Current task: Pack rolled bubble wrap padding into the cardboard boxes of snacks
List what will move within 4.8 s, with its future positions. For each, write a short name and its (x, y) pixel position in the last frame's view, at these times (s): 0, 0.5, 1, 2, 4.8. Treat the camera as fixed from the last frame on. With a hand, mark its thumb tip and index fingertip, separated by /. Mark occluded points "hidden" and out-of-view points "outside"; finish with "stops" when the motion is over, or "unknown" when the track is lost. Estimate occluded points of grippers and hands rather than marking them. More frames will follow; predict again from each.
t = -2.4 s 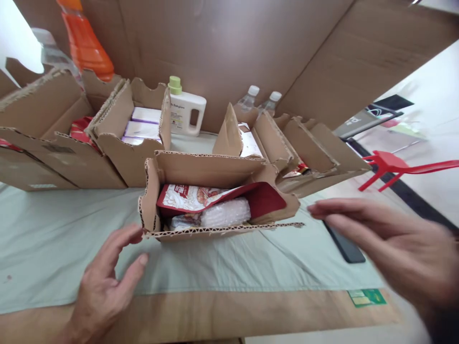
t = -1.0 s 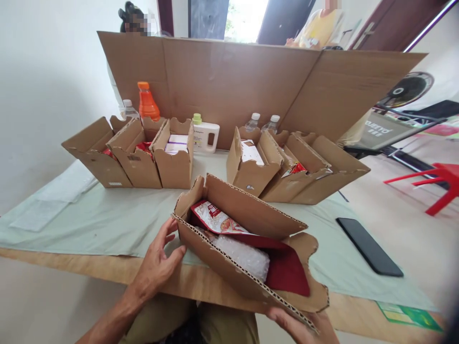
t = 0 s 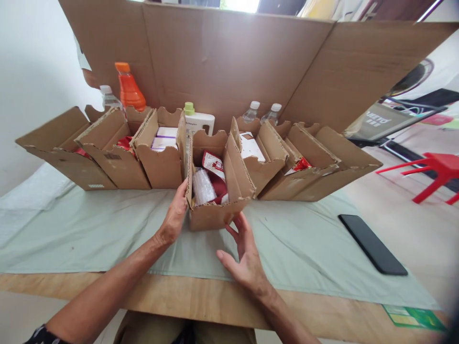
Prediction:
cardboard box with dark red snack pouch: (214, 182) (213, 164) (216, 136) stops
cardboard box with white and purple packs: (162, 148) (162, 148) (162, 148) (159, 166) hidden
left hand: (183, 198)/(191, 177) (196, 198)/(198, 188) (202, 198)/(199, 185) (127, 220)/(117, 203) (50, 199)/(38, 191)
right hand: (219, 246)/(238, 210) (224, 221)/(228, 197) (225, 225)/(223, 206) (177, 185)/(176, 188) unknown

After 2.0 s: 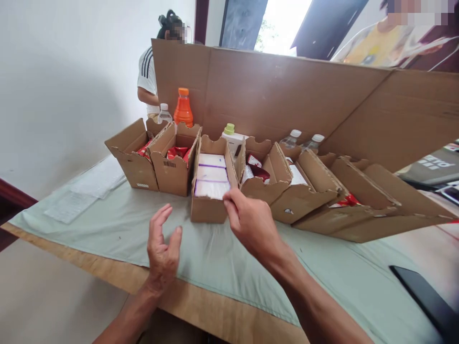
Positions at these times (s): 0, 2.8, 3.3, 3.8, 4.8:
cardboard box with white and purple packs: (212, 182) hidden hidden (281, 225) (281, 225)
bubble wrap sheet: hidden (102, 174) (102, 172) (106, 204) (237, 281)
left hand: (178, 225)/(172, 209) (106, 191)/(99, 183) (108, 188)/(99, 181) (119, 219)/(113, 225) (224, 307)/(236, 280)

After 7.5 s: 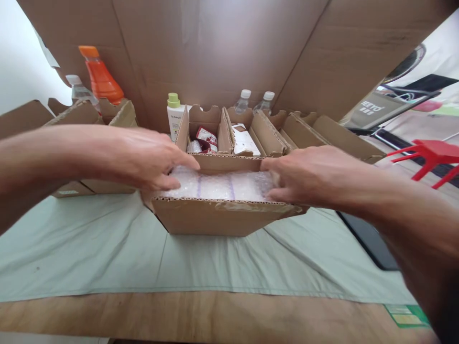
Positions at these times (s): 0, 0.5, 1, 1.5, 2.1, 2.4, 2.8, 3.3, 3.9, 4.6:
cardboard box with white and purple packs: (222, 201) (222, 201) (218, 197) (137, 216) (96, 238) (109, 223) (117, 199) (146, 144) stops
bubble wrap sheet: (222, 186) (222, 188) (215, 181) (139, 204) (89, 226) (108, 223) (121, 198) (155, 133) stops
right hand: (271, 189)/(278, 183) (264, 176)/(258, 187) (259, 214)/(255, 195) (213, 248)/(222, 197) (167, 194)/(172, 166) (168, 203)/(177, 179) (157, 200)/(162, 175) (177, 200)/(174, 197) (174, 204)/(171, 203) (93, 174)/(87, 141)

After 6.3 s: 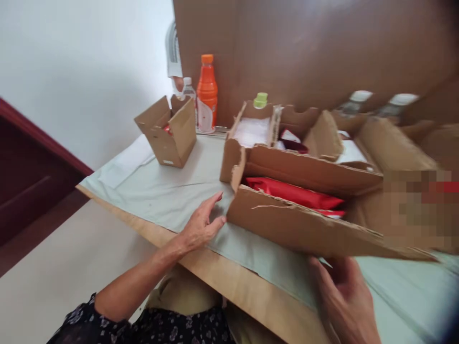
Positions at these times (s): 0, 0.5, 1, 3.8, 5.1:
cardboard box with red snack bags: (308, 205) (294, 200) stops
bubble wrap sheet: (123, 164) (124, 159) (137, 196) (237, 255) (251, 265)
left hand: (219, 213)/(220, 192) (121, 175)/(123, 176) (172, 210)/(171, 217) (150, 160)/(143, 150) (196, 232)/(194, 222)

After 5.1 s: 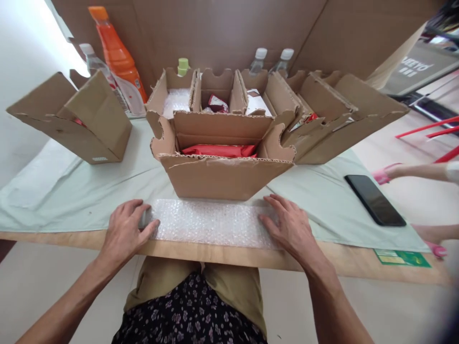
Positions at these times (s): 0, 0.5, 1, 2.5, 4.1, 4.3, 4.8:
bubble wrap sheet: (212, 223) (185, 227) (164, 223) (152, 213) (147, 225) (152, 230) (170, 196)
left hand: (153, 216)/(150, 208) (121, 189)/(121, 188) (150, 213)/(156, 200) (139, 229)/(143, 220) (137, 229)/(148, 218) (137, 232)/(149, 218) (159, 183)/(147, 143)
right hand: (263, 212)/(262, 203) (234, 250)/(224, 234) (181, 249)/(174, 246) (163, 224)/(158, 218) (160, 226)/(153, 221) (164, 236)/(166, 211) unknown

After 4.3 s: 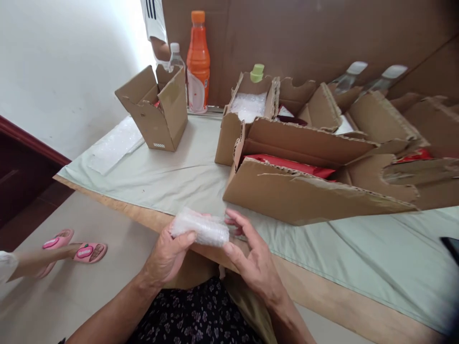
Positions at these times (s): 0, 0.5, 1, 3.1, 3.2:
cardboard box with red snack bags: (298, 174) (298, 174) (301, 184) (286, 223) (254, 199)
bubble wrap sheet: (201, 228) (228, 198) (256, 167) (227, 204) (206, 189)
left hand: (199, 228)/(204, 217) (244, 190)/(248, 148) (241, 186)/(258, 183) (229, 235)/(226, 222) (215, 220)/(208, 208)

